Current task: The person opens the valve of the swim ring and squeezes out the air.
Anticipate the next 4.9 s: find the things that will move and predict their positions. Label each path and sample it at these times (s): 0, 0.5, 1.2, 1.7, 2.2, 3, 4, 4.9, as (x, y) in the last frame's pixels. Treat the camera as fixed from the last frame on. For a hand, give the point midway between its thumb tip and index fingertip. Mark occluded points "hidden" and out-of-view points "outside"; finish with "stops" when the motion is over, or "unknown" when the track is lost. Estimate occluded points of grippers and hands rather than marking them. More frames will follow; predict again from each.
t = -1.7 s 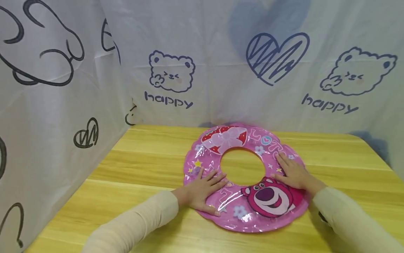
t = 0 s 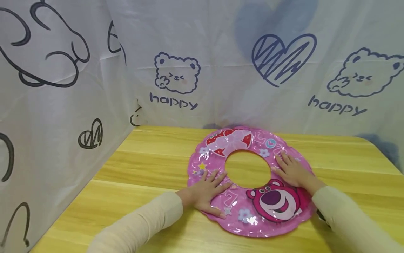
right hand: (268, 160) (259, 179) (257, 193) (259, 195) (271, 185) (235, 203) (231, 206) (236, 201)

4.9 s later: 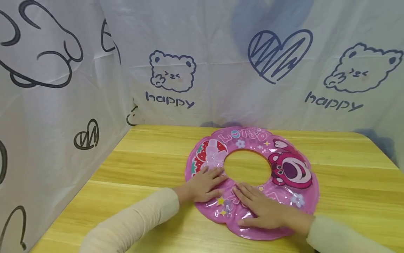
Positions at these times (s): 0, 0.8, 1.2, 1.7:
left hand: (222, 180) (211, 162) (211, 164) (215, 169)
right hand: (233, 199) (275, 169) (274, 170) (272, 172)

